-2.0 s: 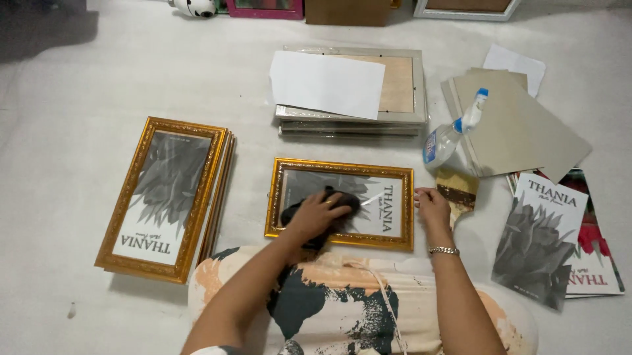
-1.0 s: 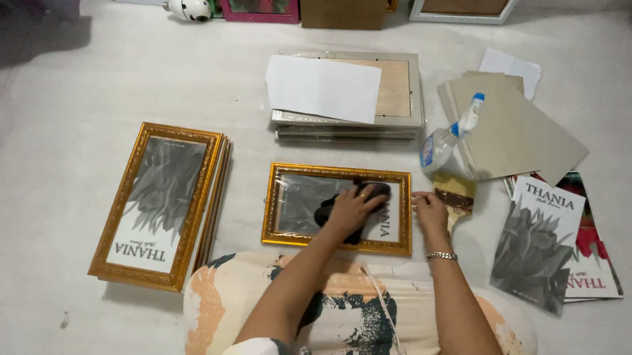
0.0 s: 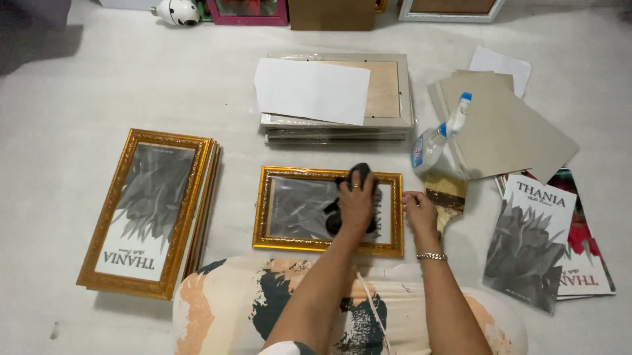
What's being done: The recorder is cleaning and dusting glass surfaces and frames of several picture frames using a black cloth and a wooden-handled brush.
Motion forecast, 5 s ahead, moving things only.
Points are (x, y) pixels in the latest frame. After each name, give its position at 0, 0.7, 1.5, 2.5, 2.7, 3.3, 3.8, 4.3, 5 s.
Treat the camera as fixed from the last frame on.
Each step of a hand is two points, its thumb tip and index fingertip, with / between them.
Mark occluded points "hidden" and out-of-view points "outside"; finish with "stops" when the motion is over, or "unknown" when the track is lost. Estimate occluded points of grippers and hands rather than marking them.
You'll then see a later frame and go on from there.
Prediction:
black cloth: (354, 202) (364, 241) (323, 242) (300, 196) (303, 194) (287, 194) (277, 242) (286, 186) (372, 215)
left hand: (365, 193)/(372, 174) (378, 253)/(392, 242) (336, 249)/(351, 231) (314, 188)/(323, 174) (316, 187)/(325, 170) (296, 185)/(304, 167) (283, 248)/(289, 228) (289, 182)/(287, 159) (389, 214)/(393, 192)

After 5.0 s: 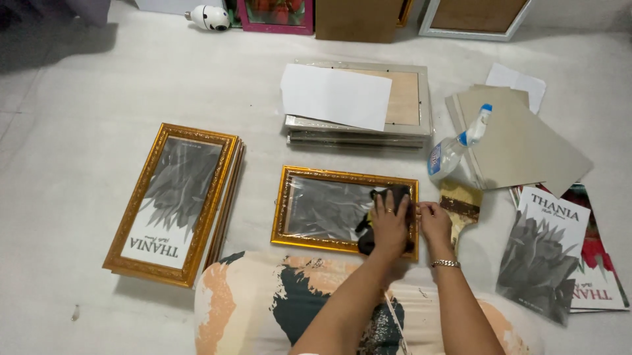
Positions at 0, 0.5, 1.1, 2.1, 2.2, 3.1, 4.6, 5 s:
gold picture frame: (346, 212) (350, 213) (350, 218) (347, 217) (346, 215) (346, 215) (361, 194) (361, 195)
black cloth: (385, 217) (390, 240) (329, 220) (337, 211) (370, 211) (392, 227) (463, 239) (463, 239)
left hand: (402, 217)/(408, 196) (321, 220)/(318, 206) (280, 198)/(279, 199) (263, 197)/(271, 196) (265, 194)/(273, 194) (271, 195)/(275, 195) (283, 191)/(280, 184) (268, 195)/(267, 183)
right hand: (420, 207)/(418, 206) (374, 229)/(397, 206) (319, 219)/(310, 194) (323, 214)/(316, 189) (354, 211)/(352, 187) (389, 226)/(382, 204) (432, 200)/(439, 198) (440, 197)/(436, 194)

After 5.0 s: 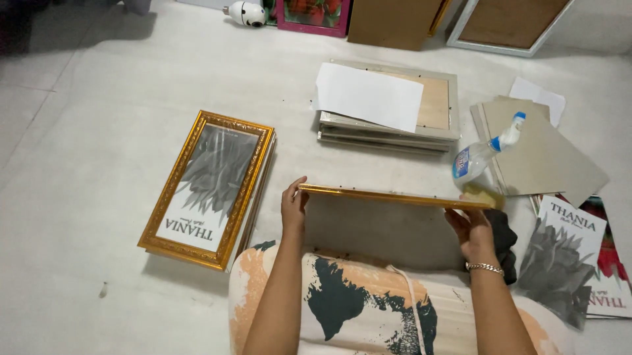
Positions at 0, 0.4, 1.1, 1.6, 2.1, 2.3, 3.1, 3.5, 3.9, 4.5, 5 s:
gold picture frame: (389, 197) (385, 216) (306, 183) (207, 182) stops
white paper sheet: (369, 97) (369, 97) (369, 97) (369, 97) (369, 97) (369, 97) (369, 97) (369, 97) (366, 102) (329, 119) (319, 112)
left hand: (304, 190)/(303, 178) (306, 194)/(305, 200) (233, 228)/(213, 222) (180, 244)/(164, 250) (184, 244)/(154, 258) (194, 249)/(159, 254) (326, 206)/(318, 189) (329, 205)/(319, 192) stops
right hand: (470, 204)/(465, 201) (466, 228)/(462, 221) (398, 159)/(395, 150) (265, 127)/(271, 116) (275, 153)/(279, 144) (339, 187)/(335, 184) (416, 179)/(413, 175) (392, 137)/(409, 125) (388, 121)/(416, 116) (394, 125)/(402, 110) (354, 126)/(360, 123)

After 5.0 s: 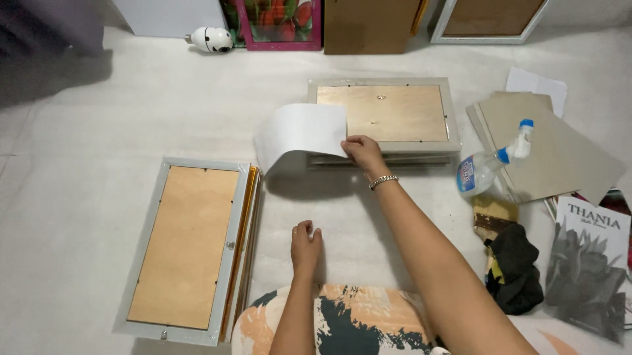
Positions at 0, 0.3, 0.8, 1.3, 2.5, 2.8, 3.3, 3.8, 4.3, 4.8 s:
white paper sheet: (300, 132) (298, 127) (306, 123) (308, 123) (573, 224) (582, 214) stops
silver picture frame with wooden backing: (381, 114) (381, 114) (381, 114) (381, 114) (381, 114) (381, 114) (381, 114) (379, 102) (388, 170) (382, 217)
left hand: (320, 232)/(312, 224) (320, 232)/(311, 224) (320, 230)/(312, 224) (319, 229)/(312, 224) (314, 236)/(306, 229) (315, 236)/(307, 229) (307, 165)/(299, 158) (308, 128)/(299, 125) (301, 198)/(291, 187) (309, 239)/(301, 229)
right hand: (339, 146)/(345, 140) (362, 123)/(351, 144) (342, 117)/(360, 115) (341, 124)/(349, 120) (614, 277)/outside (546, 231)/(552, 227) (433, 147)/(447, 135) (448, 133)/(450, 134) (462, 186)/(467, 189) (448, 231)/(451, 233)

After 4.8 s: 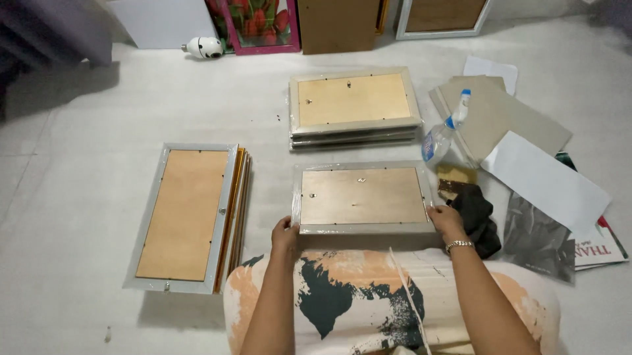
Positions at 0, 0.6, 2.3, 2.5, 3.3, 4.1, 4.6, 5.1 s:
black cloth: (474, 219) (474, 219) (474, 219) (474, 219) (474, 219) (473, 221) (492, 208) (490, 223)
silver picture frame with wooden backing: (362, 196) (359, 203) (373, 214) (373, 214) (354, 200) stops
right hand: (427, 209)/(432, 212) (417, 229)/(423, 223) unknown

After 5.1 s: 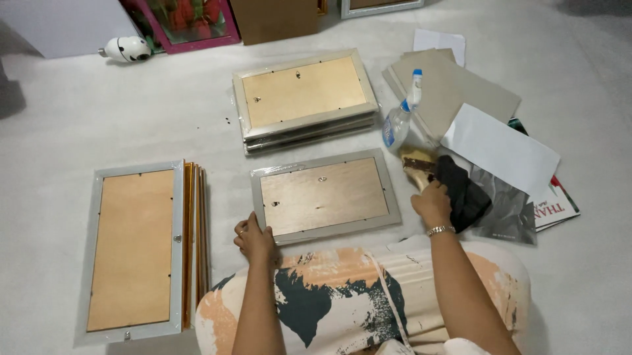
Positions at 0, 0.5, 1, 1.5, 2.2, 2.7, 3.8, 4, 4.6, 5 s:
wooden-handled paintbrush: (421, 171) (409, 185) (394, 172) (388, 162) (381, 172) (325, 216) (365, 212) (293, 222) (283, 164) (279, 184)
left hand: (269, 229)/(254, 214) (270, 228)/(256, 214) (270, 226)/(257, 215) (269, 226)/(257, 214) (268, 225)/(257, 214) (249, 214)/(255, 215) (216, 224)/(242, 216) stops
right hand: (418, 198)/(435, 188) (398, 186)/(406, 179) (388, 164)/(391, 162) (383, 154)/(384, 150) (386, 179)/(381, 163) (324, 230)/(321, 217) (363, 224)/(366, 210) (296, 232)/(294, 220) (275, 166)/(281, 160) (267, 177)/(271, 173)

